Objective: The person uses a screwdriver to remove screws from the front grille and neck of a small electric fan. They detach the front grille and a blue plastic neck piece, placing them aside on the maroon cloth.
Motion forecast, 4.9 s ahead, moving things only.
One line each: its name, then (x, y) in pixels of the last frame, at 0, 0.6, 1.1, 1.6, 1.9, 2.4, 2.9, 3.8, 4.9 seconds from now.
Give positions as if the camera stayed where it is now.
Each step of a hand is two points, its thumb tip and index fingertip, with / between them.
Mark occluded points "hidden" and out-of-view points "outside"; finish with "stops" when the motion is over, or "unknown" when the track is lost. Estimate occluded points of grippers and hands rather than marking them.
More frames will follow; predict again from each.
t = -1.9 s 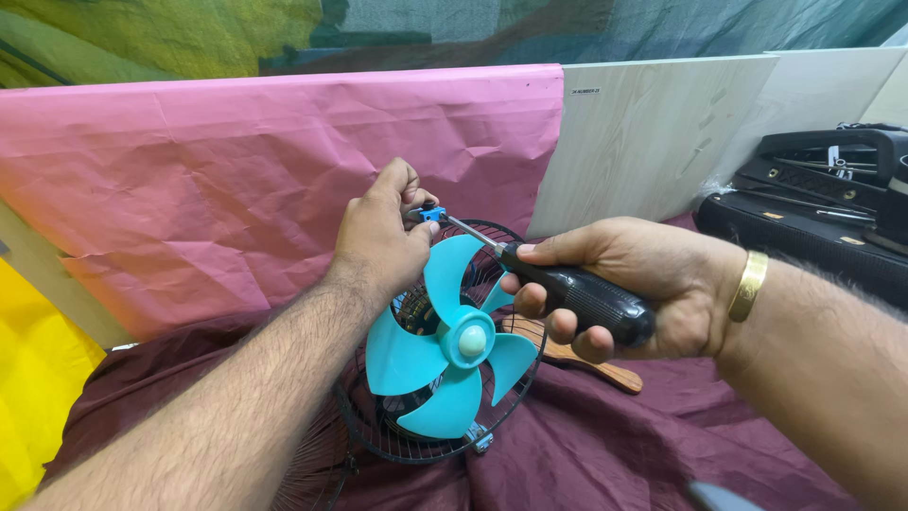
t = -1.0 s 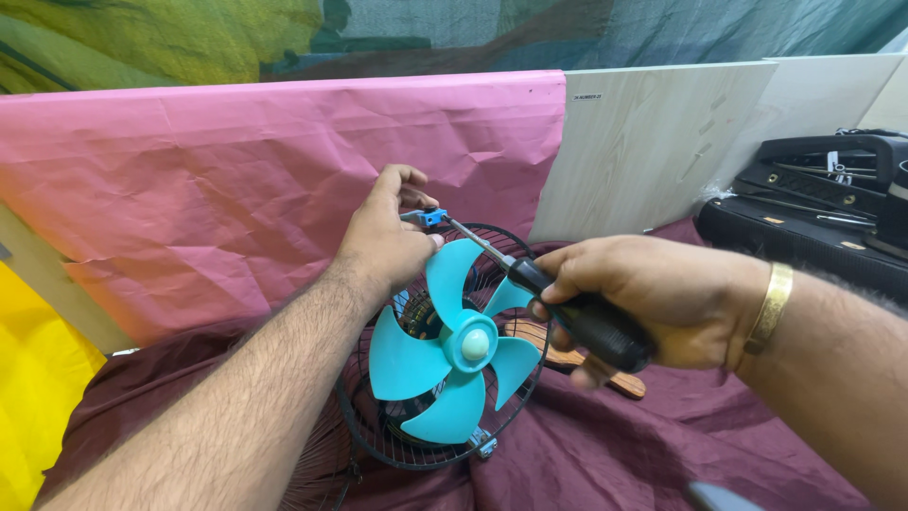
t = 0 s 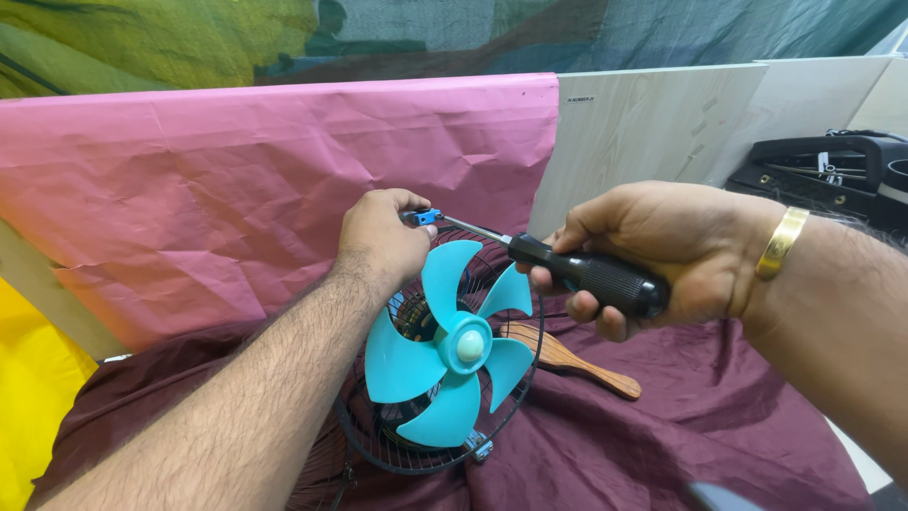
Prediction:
black-handled screwdriver: (560, 265) (539, 256) (502, 254) (575, 254) (579, 231) (486, 196) (479, 203) (474, 210) (468, 220)
small fan with turquoise blades: (454, 349) (455, 352) (455, 350) (455, 353) (459, 353) (467, 352) (480, 348) (484, 341) (483, 333)
small blue plastic neck piece: (427, 217) (427, 221) (428, 222) (431, 221) (434, 220) (447, 221) (441, 226) stops
left hand: (429, 234)/(426, 211) (431, 234)/(431, 213) (439, 234)/(429, 210) (435, 235)/(434, 210) (441, 239)/(422, 202) (439, 228)/(434, 225) (441, 240)/(431, 236) (440, 252)/(437, 236) (443, 251)/(437, 204)
right hand: (550, 235)/(538, 260) (542, 291)/(549, 275) (537, 292)/(538, 269) (570, 251)/(542, 236) (533, 265)/(543, 265) (457, 236)/(457, 226) (455, 233)/(457, 230) (442, 229)/(461, 239) (448, 233)/(462, 227)

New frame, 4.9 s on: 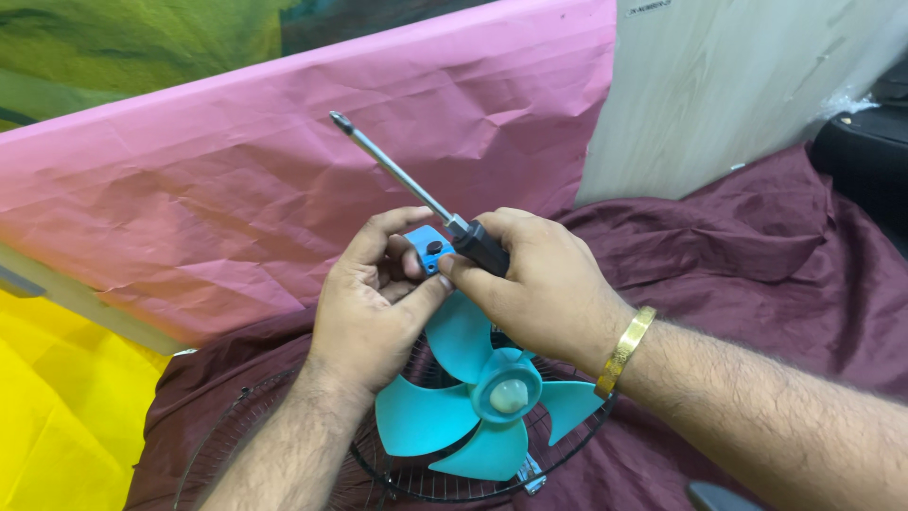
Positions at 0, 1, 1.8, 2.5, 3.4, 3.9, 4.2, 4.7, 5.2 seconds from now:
black-handled screwdriver: (474, 243) (537, 242) (589, 372) (565, 304) (589, 376) (589, 323) (610, 340) (612, 345) (575, 378)
small fan with turquoise blades: (497, 389) (487, 382) (484, 384) (477, 392) stops
left hand: (448, 280)/(435, 222) (441, 260)/(443, 234) (439, 251)/(447, 229) (441, 253)/(451, 230) (434, 263)/(447, 222) (438, 270)/(447, 228) (429, 259)/(447, 223) (435, 261)/(450, 226) (441, 258)/(450, 235)
right hand: (446, 267)/(468, 248) (532, 288)/(519, 270) (575, 378)/(565, 364) (526, 343)/(543, 313) (538, 316)/(532, 372) (594, 364)/(619, 305) (611, 360)/(626, 360) (601, 345)/(618, 348) (575, 334)/(555, 363)

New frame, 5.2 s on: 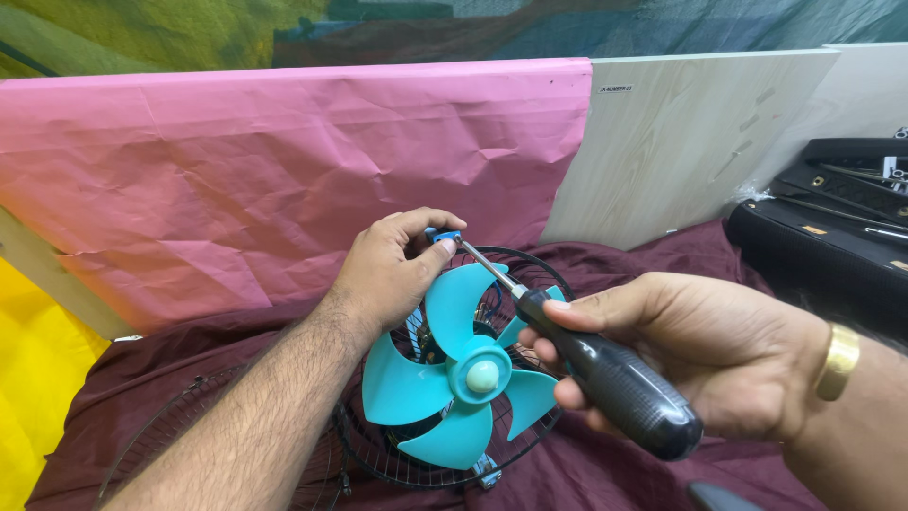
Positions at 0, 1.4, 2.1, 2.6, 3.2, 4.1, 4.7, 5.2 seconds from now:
black-handled screwdriver: (570, 341) (576, 338) (571, 333) (545, 356) (543, 354) (554, 369) (550, 371) (573, 349)
right hand: (573, 304)/(553, 330) (571, 299)/(539, 310) (572, 304)/(541, 322) (518, 311)/(512, 343) (535, 318)/(531, 344) (524, 334)/(522, 357) (553, 341)/(530, 359) (581, 325)/(539, 340)

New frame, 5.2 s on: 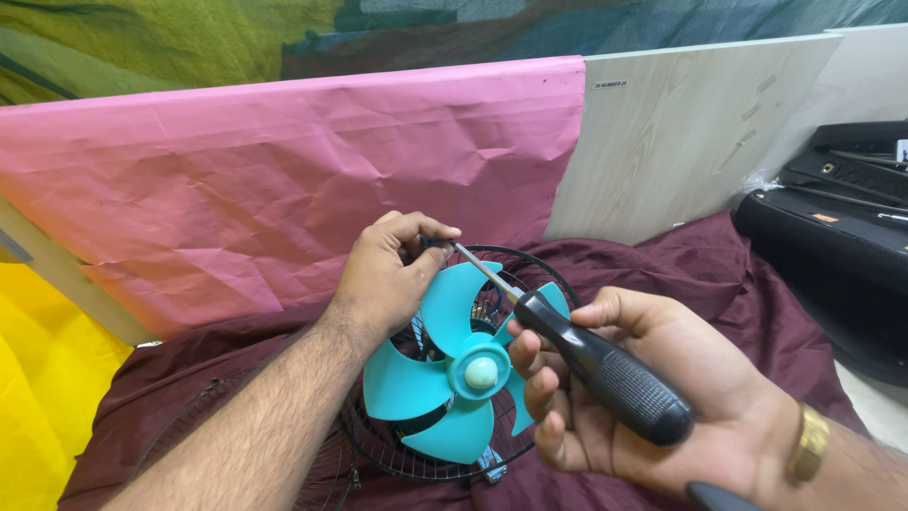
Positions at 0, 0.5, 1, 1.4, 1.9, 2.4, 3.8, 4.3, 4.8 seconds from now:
black-handled screwdriver: (570, 342) (556, 355) (553, 365) (572, 342) (555, 359) (526, 367) (514, 228) stops
small fan with turquoise blades: (468, 369) (476, 367) (475, 369) (463, 368) (463, 373) (462, 371) (489, 381) (486, 382) (481, 377)
small blue plastic neck piece: (436, 241) (472, 230) (466, 239) (435, 250) (427, 253) (435, 241) hidden hidden hidden
left hand: (446, 252)/(457, 239) (443, 250)/(450, 241) (440, 251)/(443, 244) (442, 251)/(445, 241) (442, 253)/(458, 239) (438, 254)/(444, 242) (472, 251)/(465, 249) (458, 273)/(464, 244) (467, 251)/(465, 241)
right hand: (579, 319)/(537, 334) (564, 321)/(528, 358) (536, 333)/(528, 368) (572, 315)/(524, 331) (550, 312)/(521, 343) (510, 318)/(492, 345) (477, 255)/(468, 235) (478, 255)/(467, 243) (478, 251)/(474, 245)

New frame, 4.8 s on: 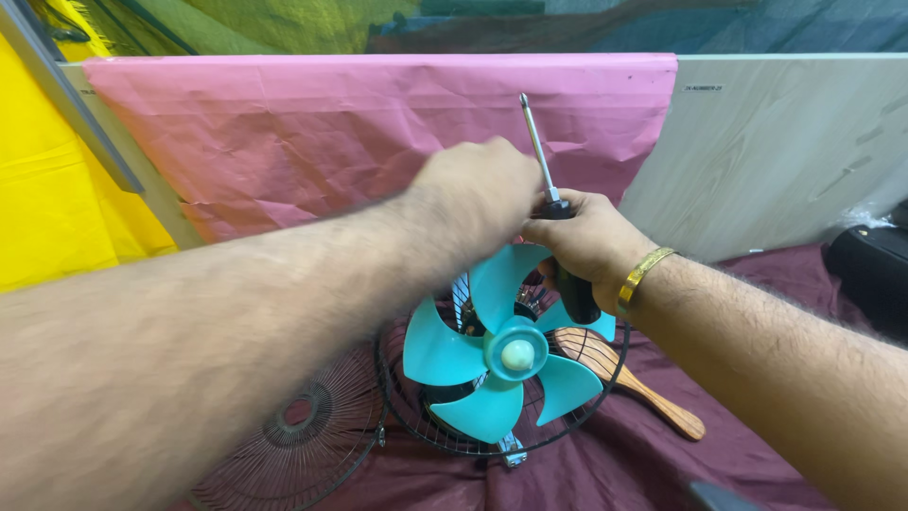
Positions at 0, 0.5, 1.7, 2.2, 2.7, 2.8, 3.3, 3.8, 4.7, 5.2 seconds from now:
black-handled screwdriver: (558, 210) (565, 221) (580, 234) (586, 248) (631, 282) (642, 291) (632, 309) (706, 313) (713, 453) (613, 455)
small fan with turquoise blades: (504, 349) (504, 352) (504, 353) (509, 359) (508, 361) (509, 362) (513, 351) (496, 354) (484, 331) (487, 333)
small blue plastic neck piece: hidden (335, 485) (322, 499) hidden hidden hidden hidden hidden hidden hidden
left hand: (507, 222)/(507, 214) (323, 482)/(330, 488) unknown
right hand: (519, 227)/(517, 221) (519, 227)/(516, 227) (534, 234)/(530, 234) (531, 249)/(530, 245) (563, 289)/(566, 278) (571, 298)/(576, 287) (566, 307)/(560, 286) (654, 305)/(646, 291) (674, 452)/(668, 432) (579, 448)/(575, 420)

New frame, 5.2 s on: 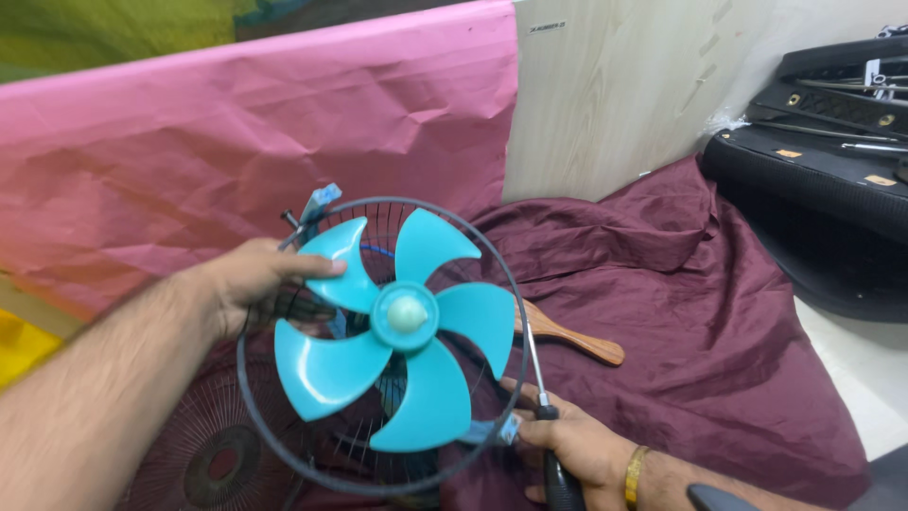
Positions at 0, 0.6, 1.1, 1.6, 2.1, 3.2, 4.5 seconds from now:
black-handled screwdriver: (546, 414) (500, 350) (492, 352) (505, 365) (636, 405) (500, 376) (539, 328)
small fan with turquoise blades: (393, 334) (347, 301) (347, 326) (344, 326) (370, 323) (379, 353) (380, 315)
left hand: (337, 270)/(338, 279) (271, 247)/(286, 261) (269, 270)/(284, 278) (421, 388)/(419, 387) (404, 437)/(418, 400) (468, 402)/(460, 434) (432, 356)/(404, 380)
right hand: (511, 421)/(507, 388) (469, 358)/(460, 351) (463, 357)/(445, 368) (475, 366)/(457, 371) (606, 411)/(604, 408) (468, 387)/(458, 385) (558, 344)/(543, 320)

